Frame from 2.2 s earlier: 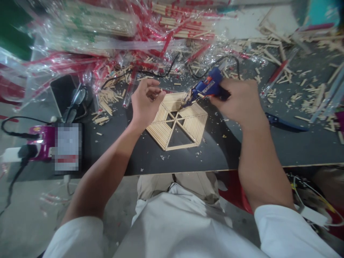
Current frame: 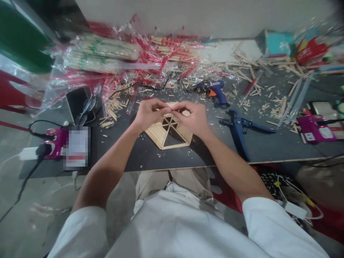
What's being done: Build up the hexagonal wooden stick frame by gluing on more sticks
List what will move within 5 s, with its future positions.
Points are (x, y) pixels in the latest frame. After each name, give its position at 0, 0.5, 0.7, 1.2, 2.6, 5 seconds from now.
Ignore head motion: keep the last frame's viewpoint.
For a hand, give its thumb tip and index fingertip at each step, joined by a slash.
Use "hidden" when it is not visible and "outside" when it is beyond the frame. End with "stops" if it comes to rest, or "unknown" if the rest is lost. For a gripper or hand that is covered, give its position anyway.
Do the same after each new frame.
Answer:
hexagonal wooden stick frame: (170, 124) (170, 124) (170, 124) (170, 124) (170, 124) (176, 102)
left hand: (171, 110)/(169, 110) (170, 114)/(170, 116) (170, 114)/(169, 117) (164, 112)/(164, 113) (167, 115)/(165, 114) unknown
right hand: (171, 112)/(171, 111) (171, 115)/(171, 117) (172, 115)/(171, 118) (170, 117)/(170, 121) (169, 117)/(171, 117) (205, 85)/(196, 88)

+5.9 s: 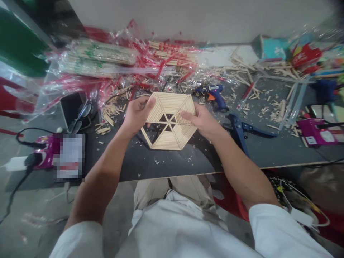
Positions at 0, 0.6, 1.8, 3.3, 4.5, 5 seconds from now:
hexagonal wooden stick frame: (169, 122) (169, 122) (169, 122) (168, 123) (171, 120) (159, 138)
left hand: (159, 97)/(156, 108) (160, 98)/(154, 109) (158, 97)/(156, 108) (157, 97)/(155, 107) (157, 93)/(153, 111) (138, 123)/(139, 132)
right hand: (179, 114)/(177, 107) (178, 116)/(176, 108) (175, 121)/(175, 110) (176, 120)/(176, 110) (198, 94)/(206, 93) (196, 94)/(200, 91)

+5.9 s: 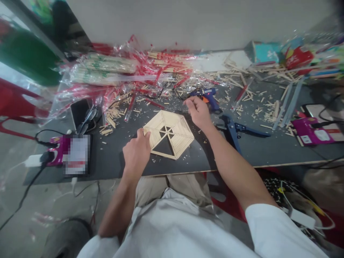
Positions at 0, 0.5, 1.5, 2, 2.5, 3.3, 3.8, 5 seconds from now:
left hand: (147, 134)/(141, 132) (156, 143)/(148, 129) unknown

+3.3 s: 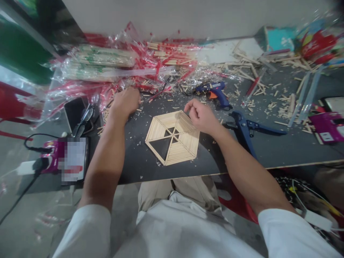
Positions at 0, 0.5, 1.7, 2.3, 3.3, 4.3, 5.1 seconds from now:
short wooden stick piece: hidden hidden (166, 119) (172, 119) (172, 119) (174, 126) (174, 125)
right hand: (189, 111)/(187, 112) (189, 111)/(184, 110) (197, 98)/(192, 101) (174, 120)/(176, 120) (176, 116)/(177, 116) (177, 126)/(178, 127) (175, 125)/(177, 126)

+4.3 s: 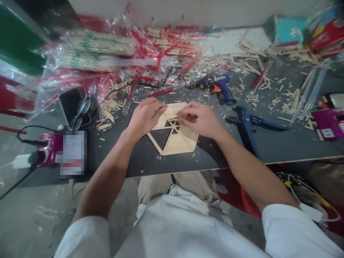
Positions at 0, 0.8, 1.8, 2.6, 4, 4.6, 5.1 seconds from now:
left hand: (165, 108)/(167, 109) (172, 117)/(172, 119) (175, 118)/(172, 122) (171, 118)/(170, 121) stops

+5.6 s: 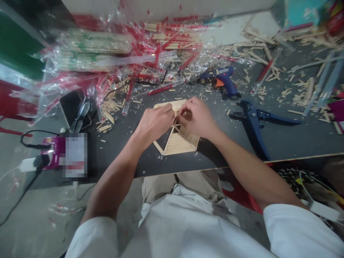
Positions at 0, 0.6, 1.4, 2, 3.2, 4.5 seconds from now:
blue cutting pliers: (254, 118) (254, 118) (254, 118) (254, 118) (225, 122) (188, 119)
left hand: (173, 116)/(170, 120) (175, 111)/(173, 114) (178, 116)/(176, 121) (177, 119)/(176, 121) (176, 110)/(175, 109) (176, 111)/(174, 113)
right hand: (178, 117)/(180, 117) (179, 112)/(179, 112) (181, 117)/(188, 115) (179, 122)/(185, 118) (222, 136)/(223, 139) (187, 133)/(186, 136)

